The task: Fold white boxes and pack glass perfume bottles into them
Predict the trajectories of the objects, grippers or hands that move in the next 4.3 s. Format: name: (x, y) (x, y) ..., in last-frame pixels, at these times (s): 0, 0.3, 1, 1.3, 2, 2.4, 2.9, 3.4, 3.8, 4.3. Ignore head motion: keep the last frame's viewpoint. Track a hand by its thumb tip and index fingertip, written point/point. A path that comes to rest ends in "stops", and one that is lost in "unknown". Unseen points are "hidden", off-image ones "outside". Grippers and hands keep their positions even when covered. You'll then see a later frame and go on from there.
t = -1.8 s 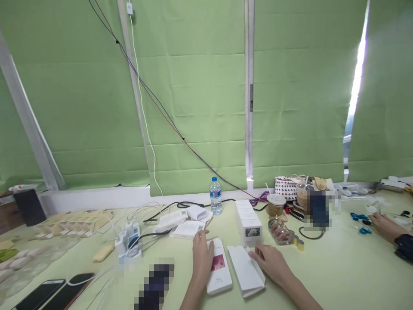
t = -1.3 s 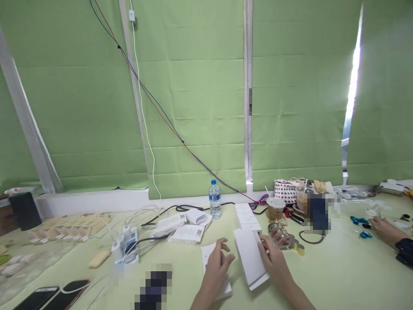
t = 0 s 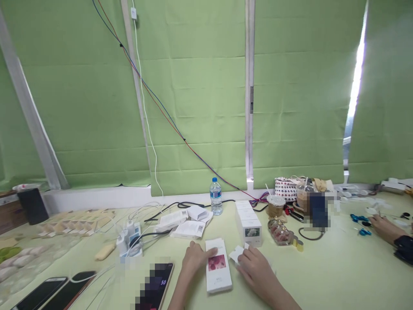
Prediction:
white box with pink flower picture: (218, 265) (216, 268) (213, 245) (214, 246) (226, 241) (229, 243) (235, 245) (237, 242) stops
plain white cardboard box liner: (239, 256) (250, 256) (261, 257) (262, 259) (271, 258) stops
left hand: (216, 248)/(205, 256) (212, 256)/(212, 250) (208, 262)/(220, 239) (208, 264)/(217, 230) (222, 247)/(229, 245) (218, 244)/(227, 233) (225, 248)/(233, 236) (228, 252)/(234, 237) (233, 255)/(233, 232) (233, 256)/(233, 233)
right hand: (242, 264)/(239, 265) (255, 264)/(247, 258) (242, 262)/(237, 250) (241, 265)/(234, 255) (253, 247)/(248, 251) (250, 253)/(252, 249) (254, 251)/(248, 241) (250, 253)/(243, 243) (251, 250)/(245, 240) (252, 251)/(249, 240)

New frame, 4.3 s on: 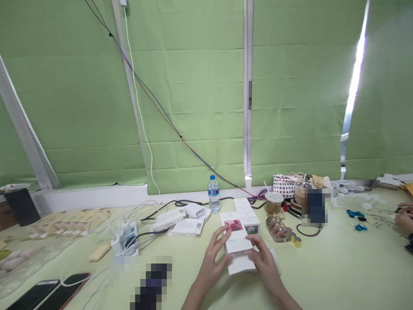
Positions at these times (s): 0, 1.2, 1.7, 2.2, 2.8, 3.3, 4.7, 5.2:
white box with pink flower picture: (236, 241) (235, 235) (236, 236) (236, 236) (236, 236) (235, 236) (240, 239) (234, 255)
left hand: (231, 255)/(231, 232) (228, 257)/(231, 234) (229, 262)/(232, 236) (234, 262)/(233, 235) (233, 258)/(234, 241) (236, 262)/(233, 243) (230, 254)/(233, 245) (232, 261)/(216, 226)
right hand: (250, 250)/(247, 239) (248, 256)/(247, 241) (248, 252)/(248, 243) (247, 253)/(249, 245) (247, 252)/(247, 246) (248, 254)/(247, 249) (250, 250)/(246, 236) (243, 254)/(236, 245)

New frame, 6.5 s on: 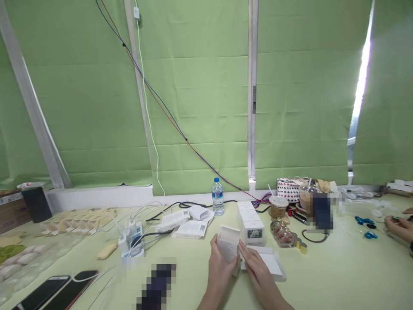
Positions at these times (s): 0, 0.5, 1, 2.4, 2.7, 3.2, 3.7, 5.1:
white box with pink flower picture: (229, 246) (227, 251) (228, 256) (226, 254) (226, 254) (226, 254) (226, 254) (236, 257)
plain white cardboard box liner: (269, 263) (269, 263) (256, 265) (266, 281) (261, 283) (254, 295) (255, 259) (232, 251)
left hand: (234, 253)/(219, 235) (235, 256)/(219, 243) (227, 250)/(212, 237) (266, 299)/(256, 252) outside/(259, 258) (245, 282)/(269, 296) (223, 261)/(245, 266) (233, 264)/(231, 241)
right hand: (248, 263)/(237, 245) (248, 264)/(238, 244) (256, 269)/(254, 255) (282, 293)/(270, 262) (262, 298)/(255, 265) (276, 271)/(266, 251) (276, 246)/(273, 248) (245, 237)/(244, 246)

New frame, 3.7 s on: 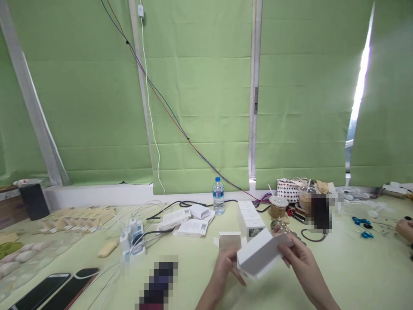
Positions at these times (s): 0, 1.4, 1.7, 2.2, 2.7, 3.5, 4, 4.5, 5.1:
white box with pink flower picture: (229, 245) (239, 254) (238, 251) (240, 252) (241, 253) (241, 253) (242, 252) (259, 262) (238, 261)
plain white cardboard box liner: (262, 253) (239, 244) (237, 244) (238, 252) (238, 247) hidden hidden hidden hidden
left hand: (227, 257)/(248, 263) (235, 261)/(233, 239) (234, 262)/(232, 239) (236, 254)/(236, 242) (236, 252)/(236, 242) (234, 251)/(226, 232) (237, 254)/(225, 231) (237, 257)/(237, 244) (242, 262)/(238, 245)
right hand: (279, 243)/(275, 245) (247, 235)/(246, 243) (248, 248)/(241, 249) (253, 263)/(242, 251) (250, 248)/(242, 253) (248, 249)/(243, 251) (249, 249)/(245, 252) (264, 242)/(256, 248) (247, 259)/(237, 250)

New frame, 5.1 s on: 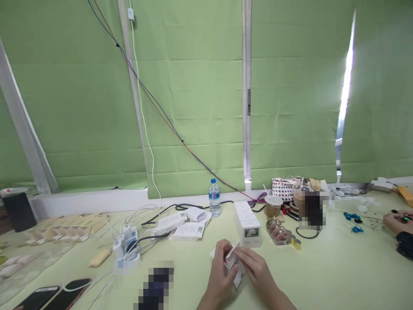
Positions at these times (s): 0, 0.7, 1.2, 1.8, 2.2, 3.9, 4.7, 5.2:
white box with pink flower picture: (234, 263) (224, 262) stops
round glass perfume bottle: (281, 235) (280, 234) (279, 244) (273, 272) (269, 273) (273, 279) (272, 278) (271, 277)
gold perfume cap: hidden hidden hidden (289, 236) (295, 258) (301, 263) stops
left hand: (238, 263)/(234, 246) (219, 227)/(217, 230) (218, 228)/(214, 225) (278, 285)/(270, 259) (269, 284)/(266, 258) (271, 285)/(273, 263) (273, 284)/(273, 264) (275, 289)/(271, 273)
right hand: (242, 260)/(233, 251) (285, 234)/(284, 227) (283, 244)/(282, 241) (294, 237)/(299, 236) (296, 250)/(296, 253) (279, 255)/(277, 257) (273, 259)/(273, 260) (271, 266)/(267, 262)

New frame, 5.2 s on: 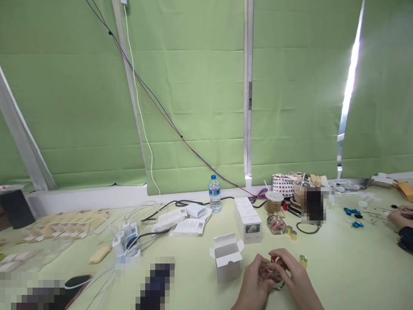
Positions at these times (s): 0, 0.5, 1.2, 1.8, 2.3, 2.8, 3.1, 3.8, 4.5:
round glass perfume bottle: (273, 274) (274, 274) (274, 274) (273, 275) (278, 277) (275, 275) (249, 242) (230, 250) (233, 254)
gold perfume cap: (303, 261) (291, 259) (274, 256) (274, 263) (277, 266) (279, 267) (263, 238) (238, 243) (234, 251)
left hand: (277, 285)/(273, 270) (281, 285)/(273, 269) (274, 290)/(274, 270) (275, 289)/(274, 270) (273, 269)/(277, 268) (232, 286)/(225, 275) (230, 264)/(217, 240) (233, 270)/(227, 244) (234, 263)/(230, 247)
right hand: (273, 262)/(269, 258) (302, 256)/(298, 251) (279, 256)/(275, 250) (281, 271)/(272, 258) (284, 276)/(273, 257) (281, 275)/(273, 258) (258, 246)/(260, 233) (243, 254)/(232, 241) (240, 262)/(228, 249)

